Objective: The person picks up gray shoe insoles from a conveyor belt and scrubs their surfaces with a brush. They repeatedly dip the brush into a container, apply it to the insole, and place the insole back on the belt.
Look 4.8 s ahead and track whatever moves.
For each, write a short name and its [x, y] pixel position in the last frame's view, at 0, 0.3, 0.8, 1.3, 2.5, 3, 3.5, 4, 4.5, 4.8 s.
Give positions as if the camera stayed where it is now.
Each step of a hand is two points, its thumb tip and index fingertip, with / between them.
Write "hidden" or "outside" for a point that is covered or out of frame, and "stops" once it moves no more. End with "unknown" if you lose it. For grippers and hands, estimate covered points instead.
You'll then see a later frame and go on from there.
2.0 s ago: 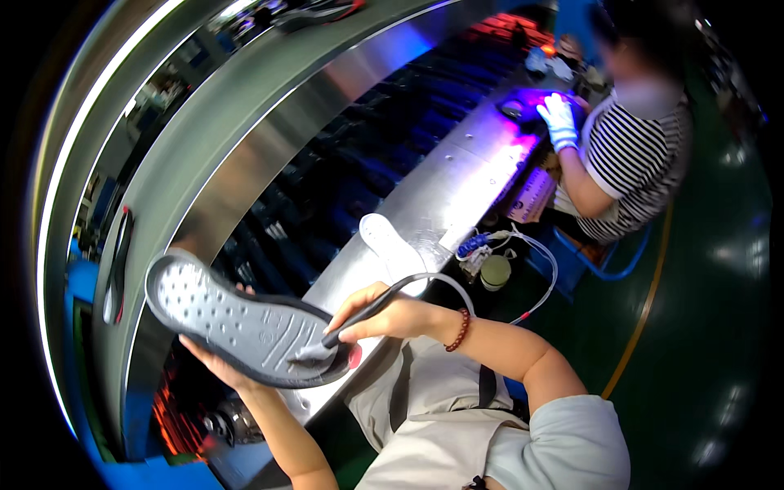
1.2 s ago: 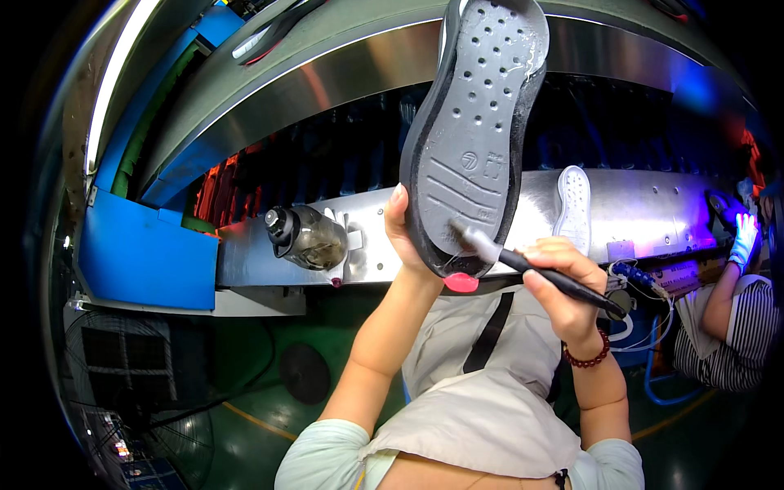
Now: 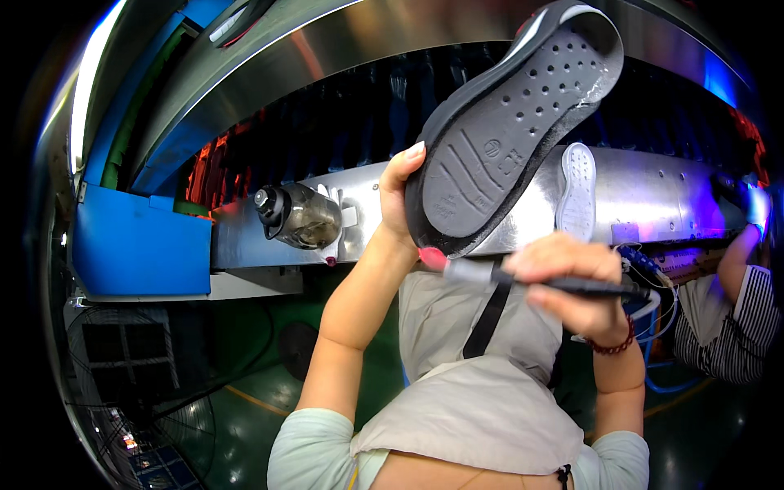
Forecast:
gray shoe sole with black rim and red tip: [512, 129] [520, 163] [513, 223] [504, 221] [527, 192] [519, 183] [517, 202] [501, 192] [496, 189] [492, 195]
black-handled brush with tube: [539, 281] [548, 276] [573, 297] [592, 262] [554, 225] [560, 217] [555, 179] [509, 238] [557, 219] [553, 226]
left hand: [409, 150]/[462, 133] [434, 152]/[483, 150] [465, 188]/[487, 202] [434, 192]/[457, 200] [455, 193]/[491, 191] [452, 191]/[489, 187] [470, 214]/[503, 214] [458, 202]/[485, 202] [436, 198]/[472, 195] [441, 201]/[480, 200]
right hand: [516, 300]/[512, 281] [527, 306]/[520, 293] [560, 297]/[544, 294] [579, 273]/[571, 264] [548, 226]/[540, 218] [554, 213]/[549, 204] [545, 181]/[552, 165] [498, 239]/[507, 212] [599, 216]/[566, 212] [594, 219]/[559, 220]

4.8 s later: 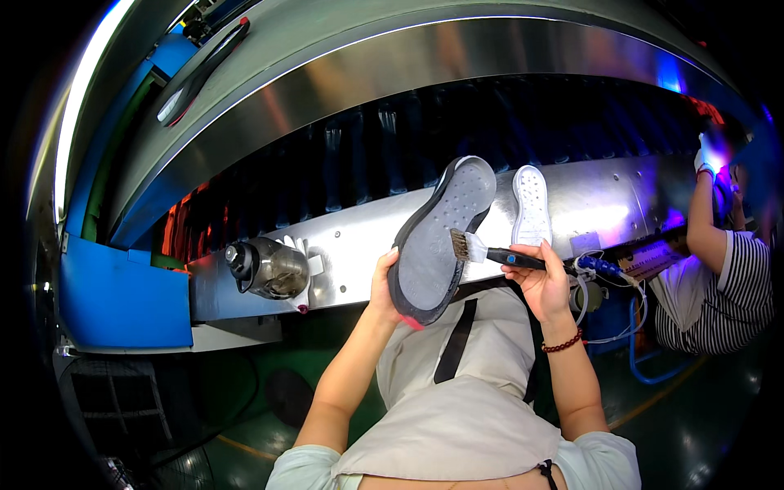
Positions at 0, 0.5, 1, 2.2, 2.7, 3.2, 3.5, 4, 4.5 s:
gray shoe sole with black rim and red tip: [439, 240] [441, 237] [422, 222] [404, 246] [388, 255] [173, 197] [112, 161] stops
black-handled brush with tube: [505, 256] [481, 279] [563, 238] [537, 265] [549, 254] [545, 248] [546, 250] [536, 257] hidden
left hand: [395, 249]/[434, 241] [399, 250]/[427, 242] [372, 237]/[410, 223] [348, 279]/[378, 265] [352, 282]/[385, 264] [156, 295]/[171, 238] [139, 173]/[154, 137] [503, 394]/[580, 401] [624, 468]/outside
right hand: [546, 242]/[511, 250] [496, 261]/[478, 271] [585, 232]/[555, 227] [560, 257]/[540, 257] [583, 255]/[561, 252] [578, 247]/[558, 245] [577, 246]/[557, 244] [566, 256]/[545, 254] unknown

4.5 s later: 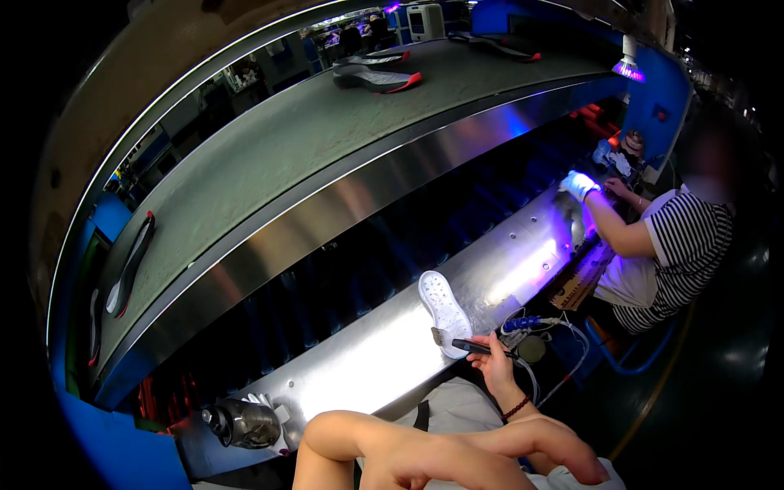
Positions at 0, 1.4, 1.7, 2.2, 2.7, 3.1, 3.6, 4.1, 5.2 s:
gray shoe sole with black rim and red tip: [374, 80] [366, 79] [365, 85] [248, 187] [287, 341] [312, 419] [377, 388] [390, 392] [380, 392]
black-handled brush with tube: hidden [454, 350] [458, 340] [483, 326] [493, 335] [489, 336] [442, 351] [403, 348] [388, 367]
left hand: outside [409, 97]/[393, 92] [406, 96]/[392, 92] [215, 215]/[217, 218] [299, 421]/[302, 378] [280, 436]/[314, 382] [311, 383]/[360, 351] [328, 378]/[386, 351] [303, 382]/[348, 342]

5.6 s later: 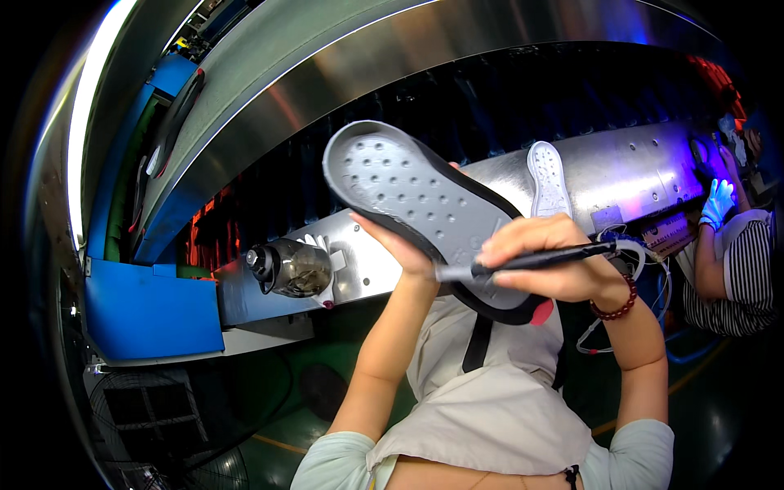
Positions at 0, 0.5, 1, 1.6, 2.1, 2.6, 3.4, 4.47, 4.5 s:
gray shoe sole with black rim and red tip: [435, 218] [396, 193] [379, 174] [410, 140] [426, 144] [472, 167] [476, 247] [473, 236] [472, 236]
black-handled brush with tube: [524, 262] [537, 259] [543, 249] [505, 263] [509, 257] [512, 276] [578, 264] [520, 194] [519, 188]
left hand: [349, 213]/[412, 158] [304, 207]/[368, 133] [280, 186]/[351, 113] [357, 225]/[402, 179] [352, 212]/[393, 169] [383, 189]/[436, 171] [402, 235]/[441, 226] [409, 206]/[487, 199] [411, 206]/[489, 199]
right hand: [505, 270]/[491, 249] [526, 272]/[514, 256] [549, 263]/[535, 246] [497, 293]/[493, 266] [499, 278]/[488, 260] [509, 312]/[496, 293] [566, 283]/[551, 276] [517, 198]/[513, 189] [513, 191]/[510, 181]

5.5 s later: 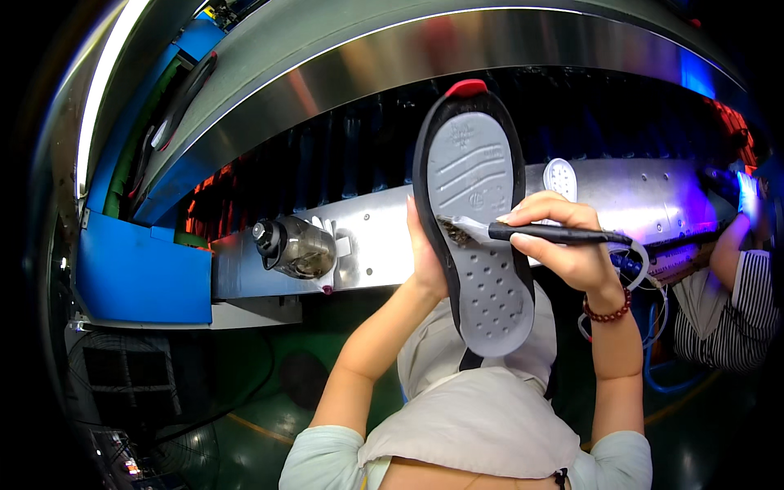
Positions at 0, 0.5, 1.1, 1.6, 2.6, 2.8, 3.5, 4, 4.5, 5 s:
gray shoe sole with black rim and red tip: [475, 220] [416, 178] [400, 167] [509, 179] [485, 267] hidden hidden hidden [459, 254] [464, 261]
black-handled brush with tube: [529, 233] [552, 283] [560, 271] [551, 292] [564, 287] [584, 278] [603, 283] [566, 279] [547, 313] [570, 281]
left hand: [399, 198]/[473, 182] [335, 186]/[415, 130] [312, 177]/[394, 116] [429, 219]/[477, 212] [430, 239]/[448, 249] unknown
right hand: [514, 260]/[506, 241] [529, 303]/[521, 282] [551, 297]/[542, 278] [535, 321]/[522, 302] [564, 304]/[552, 292] [571, 297]/[562, 286] [593, 291]/[582, 279] [568, 296]/[557, 273] [536, 323]/[522, 315] [560, 296]/[548, 277]

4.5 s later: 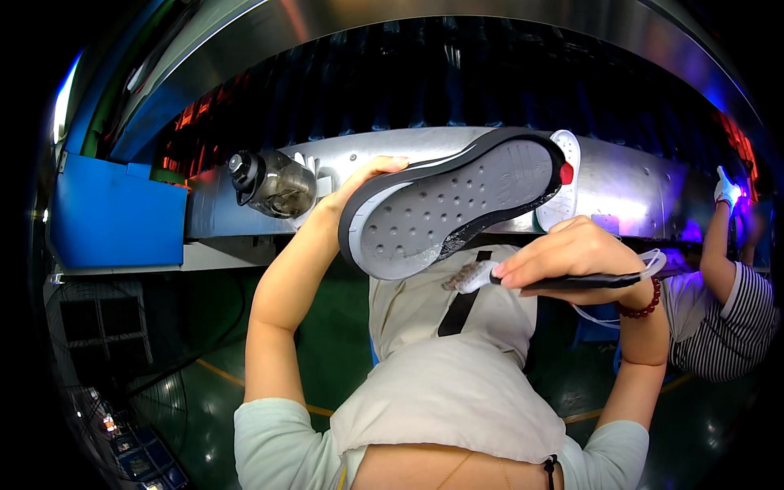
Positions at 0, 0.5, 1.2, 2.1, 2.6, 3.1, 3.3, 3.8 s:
gray shoe sole with black rim and red tip: [451, 202] [454, 209] [455, 197] outside stops
black-handled brush with tube: [541, 279] [567, 251] [511, 230] [586, 227] [556, 187] [535, 175] [540, 175] [591, 193]
left hand: [400, 159]/[425, 172] [382, 199]/[413, 188] [405, 196]/[431, 197] outside outside outside outside [399, 5]/outside
right hand: [527, 289]/[515, 277] [554, 264]/[545, 242] [508, 228]/[508, 216] [595, 231]/[588, 220] [561, 191]/[556, 183] [540, 176]/[534, 171] [544, 177]/[539, 171] [588, 196]/[590, 185]

